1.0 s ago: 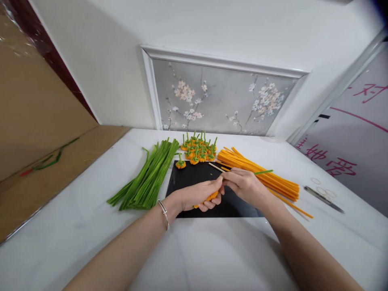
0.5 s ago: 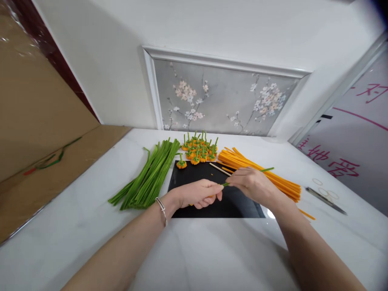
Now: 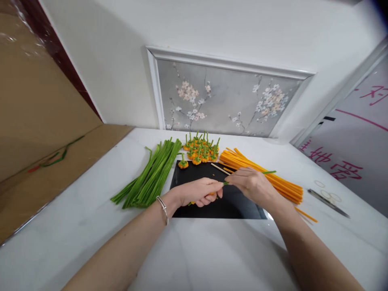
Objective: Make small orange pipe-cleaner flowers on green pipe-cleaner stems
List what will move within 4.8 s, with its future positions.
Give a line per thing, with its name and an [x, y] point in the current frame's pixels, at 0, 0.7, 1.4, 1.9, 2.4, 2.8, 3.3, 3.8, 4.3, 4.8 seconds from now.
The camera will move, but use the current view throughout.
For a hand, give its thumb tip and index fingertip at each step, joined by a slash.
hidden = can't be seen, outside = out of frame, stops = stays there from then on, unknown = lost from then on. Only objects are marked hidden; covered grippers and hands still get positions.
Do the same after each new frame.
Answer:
coiled orange pipe cleaner: [209, 196] [210, 197] [210, 192] [211, 191] [216, 178] [217, 183] [219, 176] [216, 177] [217, 175] [218, 175]
green pipe-cleaner stem: [226, 184] [223, 188] [222, 185] [221, 187] [226, 178] [225, 184] [231, 175] [230, 177] [232, 175] [233, 175]
left hand: [229, 186]/[220, 197] [228, 189]/[218, 202] [226, 182]/[219, 189] [223, 176]/[220, 190] [219, 173]/[217, 185] [221, 185]/[217, 191] [220, 181]/[223, 172] [223, 180]/[224, 184] [220, 178]/[225, 171] [224, 179]/[223, 175]
right hand: [230, 181]/[225, 183] [226, 184]/[223, 189] [225, 184]/[222, 183] [225, 182]/[222, 188] [228, 176]/[224, 179] [228, 181]/[224, 185] [229, 175]/[223, 173] stops

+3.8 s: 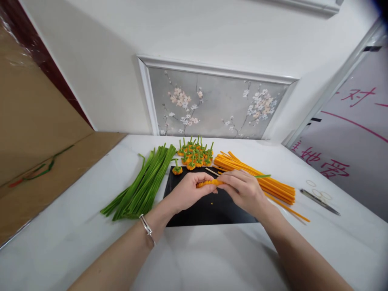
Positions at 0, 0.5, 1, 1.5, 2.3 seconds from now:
left hand: [217, 186]/[219, 190] [214, 184]/[219, 177] [218, 185]/[218, 181] [221, 186]/[220, 184] [213, 183]/[220, 178]

